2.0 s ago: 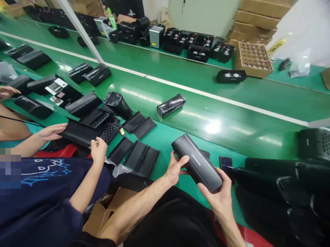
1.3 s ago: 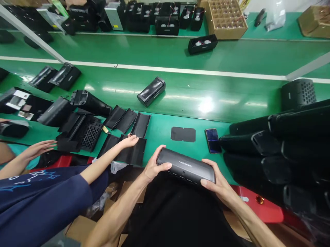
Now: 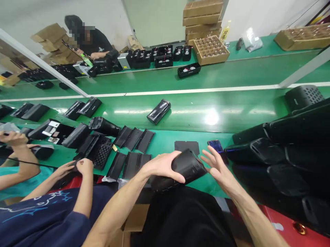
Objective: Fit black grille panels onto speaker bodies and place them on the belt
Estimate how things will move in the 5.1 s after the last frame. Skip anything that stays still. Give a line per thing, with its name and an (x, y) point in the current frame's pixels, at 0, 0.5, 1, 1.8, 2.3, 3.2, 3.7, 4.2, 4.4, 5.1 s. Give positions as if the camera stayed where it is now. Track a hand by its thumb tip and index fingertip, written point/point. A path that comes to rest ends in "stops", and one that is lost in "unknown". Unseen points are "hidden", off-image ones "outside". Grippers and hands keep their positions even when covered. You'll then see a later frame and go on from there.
black speaker with grille: (194, 176) (192, 181) (188, 178) (187, 175) (191, 169) (213, 105) stops
black grille panel: (145, 141) (145, 141) (145, 141) (145, 141) (145, 141) (156, 138) (188, 160) (192, 169) stops
right hand: (205, 170)/(199, 154) (210, 190)/(209, 168) (204, 172)/(200, 169) (200, 168)/(197, 173) (203, 162)/(201, 163) (191, 138)/(194, 138) (205, 158)/(207, 167) (210, 164)/(214, 177) (210, 166)/(214, 177) (211, 166)/(210, 173)

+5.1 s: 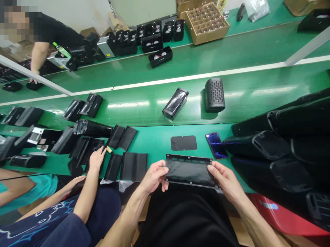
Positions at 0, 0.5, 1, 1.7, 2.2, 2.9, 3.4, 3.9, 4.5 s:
black speaker body: (175, 104) (175, 104) (175, 104) (175, 104) (175, 104) (175, 104) (175, 104) (174, 96) (143, 129)
black grille panel: (189, 172) (189, 171) (190, 171) (190, 171) (190, 169) (189, 165) (161, 142) (145, 144) (156, 143)
left hand: (170, 168)/(165, 171) (170, 166)/(165, 171) (170, 167)/(166, 172) (171, 169)/(167, 171) (172, 170)/(168, 169) (170, 166)/(167, 166) (156, 151)/(163, 139) (135, 147)/(155, 137) (154, 137)/(164, 132)
right hand: (208, 165)/(208, 172) (208, 164)/(208, 171) (211, 164)/(209, 171) (211, 166)/(206, 165) (210, 165)/(205, 165) (211, 160)/(207, 161) (194, 127)/(189, 132) (177, 101)/(186, 97) (178, 141)/(184, 119)

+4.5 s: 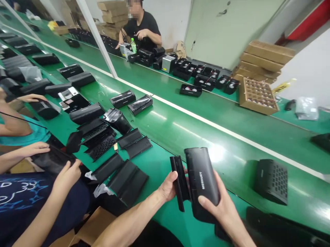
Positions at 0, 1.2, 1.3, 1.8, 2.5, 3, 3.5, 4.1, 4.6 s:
black speaker body: (202, 183) outside outside outside outside outside outside outside outside
black grille panel: (179, 182) outside hidden hidden hidden hidden outside outside (203, 243)
left hand: (177, 172)/(188, 171) (178, 192)/(180, 183) (177, 217)/(175, 179) (174, 235)/(174, 201) (181, 242)/(185, 200) outside/(178, 213) unknown
right hand: (201, 196)/(213, 171) outside/(223, 229) outside/(226, 246) outside outside/(204, 229) outside outside/(211, 239) (210, 246)/(202, 243) (210, 242)/(204, 236)

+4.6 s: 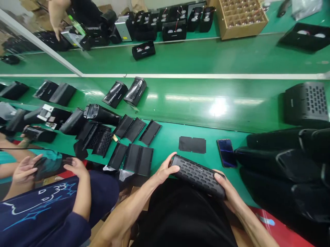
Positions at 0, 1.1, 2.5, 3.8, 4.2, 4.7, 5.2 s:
black speaker body: (197, 178) (221, 101) (267, 98) stops
black grille panel: (197, 175) (224, 100) (274, 96) stops
black grille panel: (150, 132) (153, 135) (197, 170) (194, 167) stops
left hand: (178, 169)/(176, 153) (154, 125)/(154, 128) (177, 158)/(176, 162) (180, 155)/(176, 161) (181, 154)/(176, 161) (179, 153)/(175, 161) (179, 152)/(177, 157)
right hand: (216, 174)/(212, 173) (230, 111)/(228, 115) (218, 165)/(214, 167) (206, 160)/(205, 162) (206, 160)/(206, 163) (210, 160)/(210, 156) (211, 162)/(209, 160)

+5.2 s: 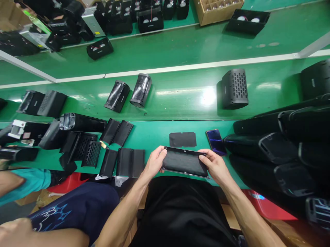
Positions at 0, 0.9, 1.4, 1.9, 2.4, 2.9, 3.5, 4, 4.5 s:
left hand: (167, 150)/(167, 155) (164, 160)/(167, 153) (167, 166)/(167, 149) (166, 164)/(167, 148) (167, 159)/(168, 148) stops
right hand: (198, 155)/(198, 153) (207, 160)/(205, 161) (206, 161)/(202, 157) (203, 161)/(200, 156) (203, 156)/(198, 156) (202, 155)/(197, 156) (201, 155)/(199, 157) (202, 154)/(199, 157) (203, 153)/(201, 159)

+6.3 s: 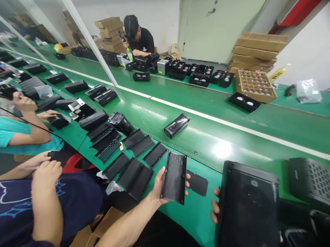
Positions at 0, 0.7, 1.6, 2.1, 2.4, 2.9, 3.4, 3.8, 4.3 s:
black grille panel: (174, 177) (182, 191) (185, 191) hidden hidden hidden hidden hidden hidden
black speaker body: (249, 206) (192, 209) (190, 196) (208, 218) (210, 233) (205, 218) (213, 218) (203, 237) (203, 234)
left hand: (165, 165)/(186, 175) (182, 188)/(193, 177) (187, 184)/(195, 176) (179, 185)/(182, 166) (181, 203)/(189, 178) (178, 191)/(180, 174) (189, 215)/(189, 179) (173, 233)/(177, 190) (175, 224)/(177, 191)
right hand: (246, 199)/(217, 191) (200, 192)/(217, 171) (202, 189)/(212, 171) (218, 231)/(232, 215) outside/(232, 231) (228, 235)/(228, 210) (204, 233)/(217, 192) outside/(224, 228) outside/(223, 239)

